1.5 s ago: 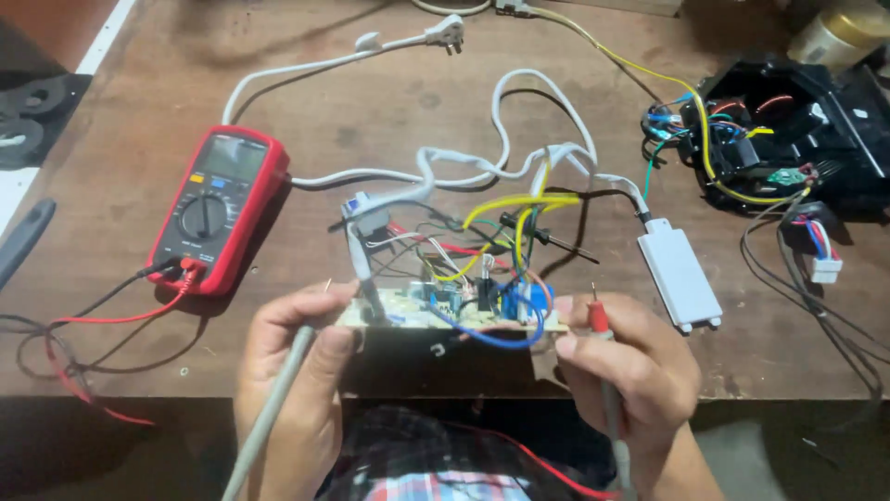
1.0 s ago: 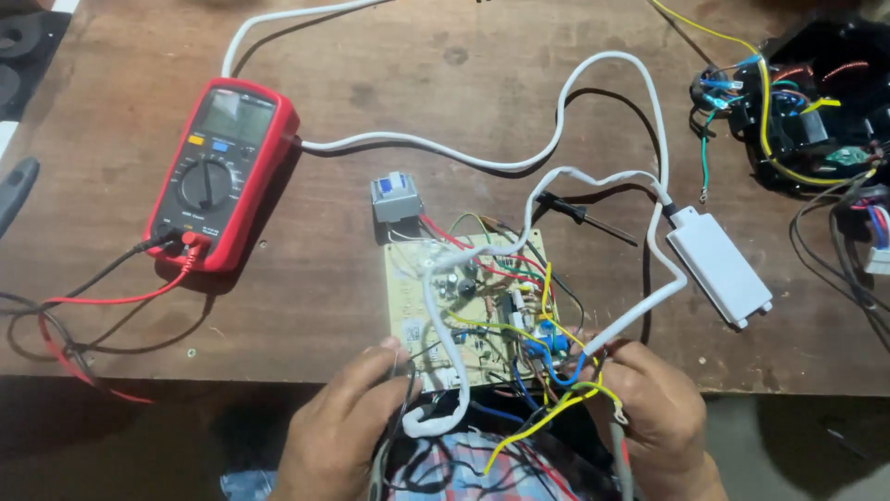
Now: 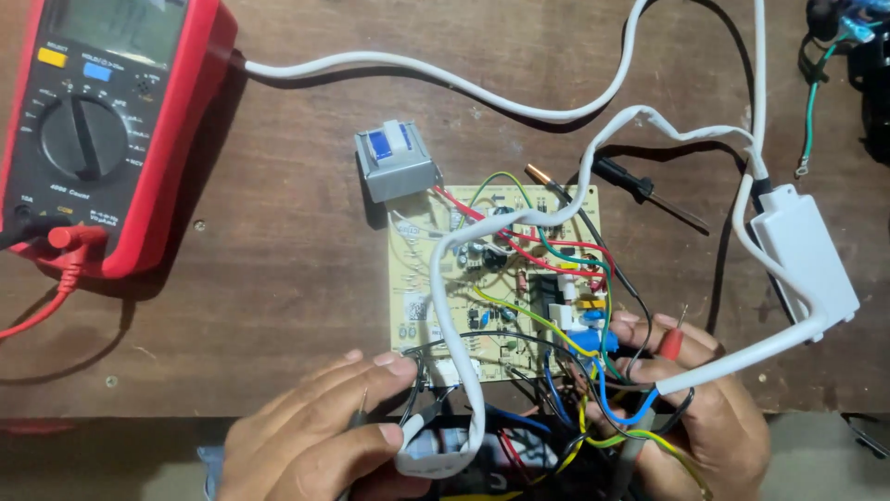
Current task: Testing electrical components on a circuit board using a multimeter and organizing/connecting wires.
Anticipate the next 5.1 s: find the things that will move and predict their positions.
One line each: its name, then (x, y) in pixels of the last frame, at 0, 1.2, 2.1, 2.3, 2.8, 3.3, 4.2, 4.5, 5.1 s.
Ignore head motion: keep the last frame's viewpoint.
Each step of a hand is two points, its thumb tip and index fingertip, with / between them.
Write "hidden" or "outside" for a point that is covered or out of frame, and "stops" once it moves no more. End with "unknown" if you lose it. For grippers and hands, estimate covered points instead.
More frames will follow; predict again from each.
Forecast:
cream circuit board with attached wires: (494, 283) (497, 248) stops
grey multimeter probe with black tip: (357, 424) (352, 397) (465, 420) (464, 410) (459, 406) (463, 410) hidden hidden (333, 433)
grey multimeter probe with red tip: (645, 415) (613, 427) (601, 419) (598, 423) (596, 416) (606, 416) hidden hidden (748, 477)
left hand: (431, 464)/(389, 432) (438, 360)/(433, 331) (515, 396)/(520, 364) (512, 377)/(523, 355) (510, 372)/(517, 336) (519, 369)/(504, 333) (489, 314)/(508, 297) (527, 343)/(518, 330) (365, 404)/(386, 366)
right hand: (586, 405)/(629, 374) (569, 408)/(615, 387) (567, 393)/(576, 363) (558, 409)/(559, 378) (561, 390)/(564, 372) (569, 393)/(574, 356) (398, 242)/(385, 226) (468, 284)/(456, 269) outside/(721, 499)

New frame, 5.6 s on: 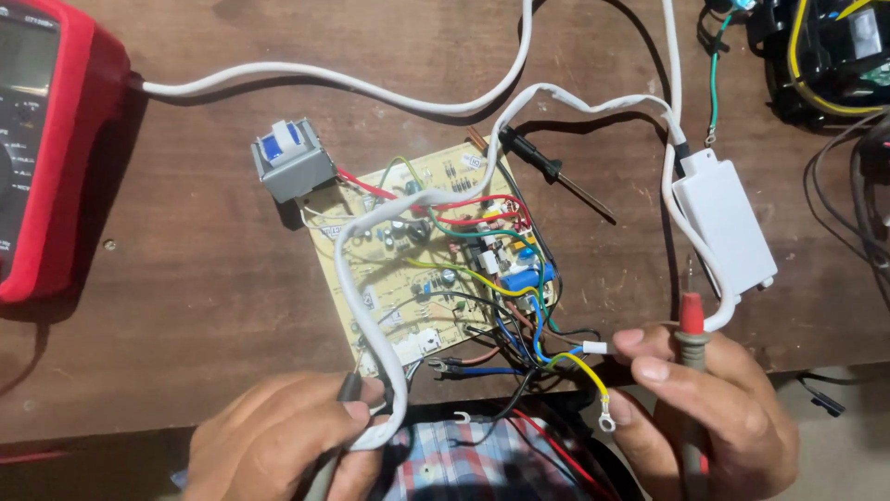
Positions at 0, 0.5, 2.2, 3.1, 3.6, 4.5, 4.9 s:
cream circuit board with attached wires: (428, 257) (428, 260) (473, 267) (450, 280) (450, 285) (459, 284) (458, 293)
grey multimeter probe with black tip: (334, 438) (317, 461) (354, 429) outside outside outside outside
grey multimeter probe with red tip: (691, 397) (759, 431) (660, 357) (641, 348) (636, 364) (648, 385) (669, 398)
left hand: (375, 425)/(364, 407) (370, 443)/(364, 399) (392, 432)/(394, 391) (332, 500)/(356, 451) (318, 480)/(339, 432) (313, 466)/(334, 423) (306, 465)/(325, 406)
right hand: (606, 396)/(648, 363) (713, 463)/(698, 423) (620, 329)/(628, 324) (573, 357)/(607, 300) (597, 346)/(601, 328) (599, 354)/(628, 340) (616, 404)/(634, 351)

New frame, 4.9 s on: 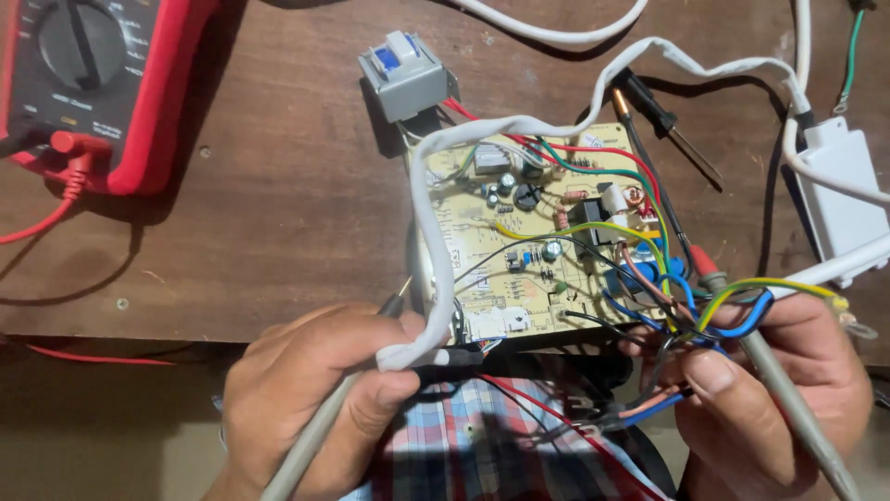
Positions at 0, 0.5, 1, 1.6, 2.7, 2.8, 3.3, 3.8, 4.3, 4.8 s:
cream circuit board with attached wires: (535, 239) (543, 238) (538, 244) (596, 221) (617, 67) (615, 85) (534, 219) (516, 203) (526, 208) (531, 205)
grey multimeter probe with black tip: (327, 415) (309, 419) (301, 426) (253, 389) (309, 220) (309, 229) (349, 396) (340, 394) (348, 402) (370, 420)
grey multimeter probe with red tip: (765, 365) (804, 360) (806, 361) outside outside outside (798, 320) (701, 347) (707, 346) (732, 329)
left hand: (401, 380)/(410, 330) (393, 370)/(406, 320) (382, 380)/(398, 326) (363, 336)/(362, 174) (427, 95)/outside (426, 116)/(378, 14) (403, 319)/(400, 284) (412, 349)/(402, 302) (405, 360)/(405, 332) (406, 334)/(410, 325)
right hand: (705, 365)/(724, 316) (748, 355)/(749, 305) (754, 357)/(752, 308) outside outside outside (748, 356)/(751, 305) (642, 362)/(663, 340) (652, 370)/(677, 338) (664, 345)/(671, 330)

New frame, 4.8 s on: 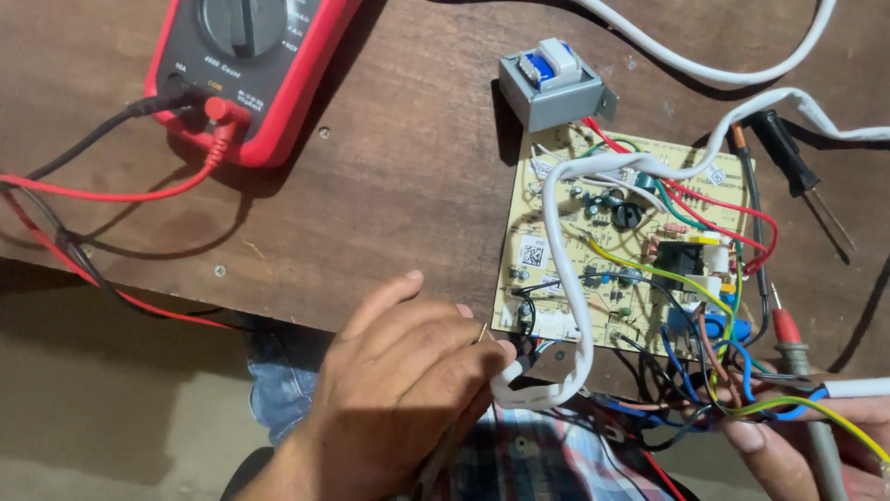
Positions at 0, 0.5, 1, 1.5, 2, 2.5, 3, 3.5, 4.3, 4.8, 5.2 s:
cream circuit board with attached wires: (623, 244) (626, 237) (630, 244) (614, 255) (603, 244) (594, 252) (567, 252) (655, 245) (653, 263) (675, 292) (651, 270)
grey multimeter probe with black tip: (448, 445) (380, 398) (413, 416) (406, 392) (401, 376) (334, 354) (284, 356) (415, 333) (365, 295) (370, 389) (372, 363)
grey multimeter probe with red tip: (811, 411) (826, 419) (795, 404) (812, 410) (794, 419) (791, 412) (767, 405) (811, 403) (825, 415) (818, 477) (752, 376)
thin black wire with yellow end: (548, 272) (548, 272) (464, 359) (498, 321) (523, 295) (504, 265) (568, 296) (584, 281) (592, 315) (589, 372) (565, 353)
left hand: (493, 362)/(498, 353) (425, 293)/(437, 274) (494, 358)/(482, 339) (495, 342)/(489, 322) (468, 322)/(470, 311) (420, 294)/(400, 265) (394, 327)/(381, 288) (539, 302)/(538, 260) (524, 272)/(527, 276) (509, 346)/(534, 372) (497, 316)/(508, 348)
right hand: (729, 410)/(738, 395) (746, 396)/(768, 373) (721, 382)/(783, 351) (779, 377)/(758, 339) (729, 412)/(731, 358) (719, 416)/(717, 369) (749, 404)/(682, 376) (743, 397)/(766, 357) (784, 382)/(774, 342) (738, 412)/(803, 430) (768, 364)/(749, 348)

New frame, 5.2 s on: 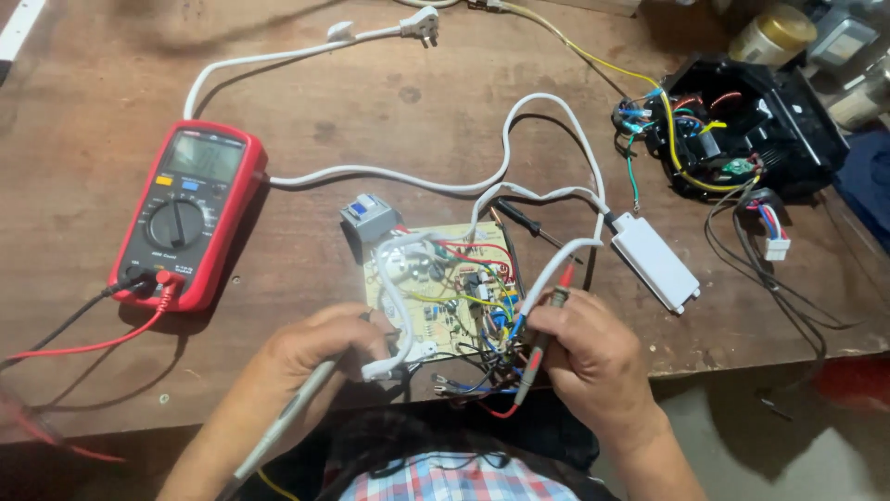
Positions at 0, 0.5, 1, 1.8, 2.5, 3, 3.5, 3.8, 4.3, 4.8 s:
cream circuit board with attached wires: (442, 289) (445, 288) (445, 298) (444, 313) (444, 305) (449, 315) (449, 313) stops
grey multimeter probe with black tip: (293, 408) (302, 405) (307, 390) (219, 445) (285, 309) (310, 317) (284, 318) (269, 331) (209, 300) (70, 369)
grey multimeter probe with red tip: (542, 338) (550, 344) (618, 462) (481, 456) (422, 334) (415, 371) (427, 380) (413, 348) (416, 376) (416, 364)
thin black wire with yellow end: (382, 331) (374, 333) (356, 335) (343, 406) (308, 380) (334, 389) (322, 395) (313, 386) (270, 306) (243, 390)
left hand: (372, 351)/(386, 370) (375, 357)/(382, 352) (353, 344)/(386, 336) (310, 383)/(323, 358) (363, 320)/(358, 290) (376, 326)/(376, 292) (335, 312)/(335, 284) (325, 313)/(321, 281) (231, 270)/(255, 236) (176, 391)/(209, 322)
right hand: (552, 329)/(526, 320) (545, 327)/(535, 326) (562, 468)/(575, 465) (476, 408)/(435, 369) (384, 326)/(395, 317) (382, 356)/(392, 350) (423, 361)/(420, 357) (426, 339)/(406, 327) (405, 370)/(403, 348) (428, 372)/(401, 356)

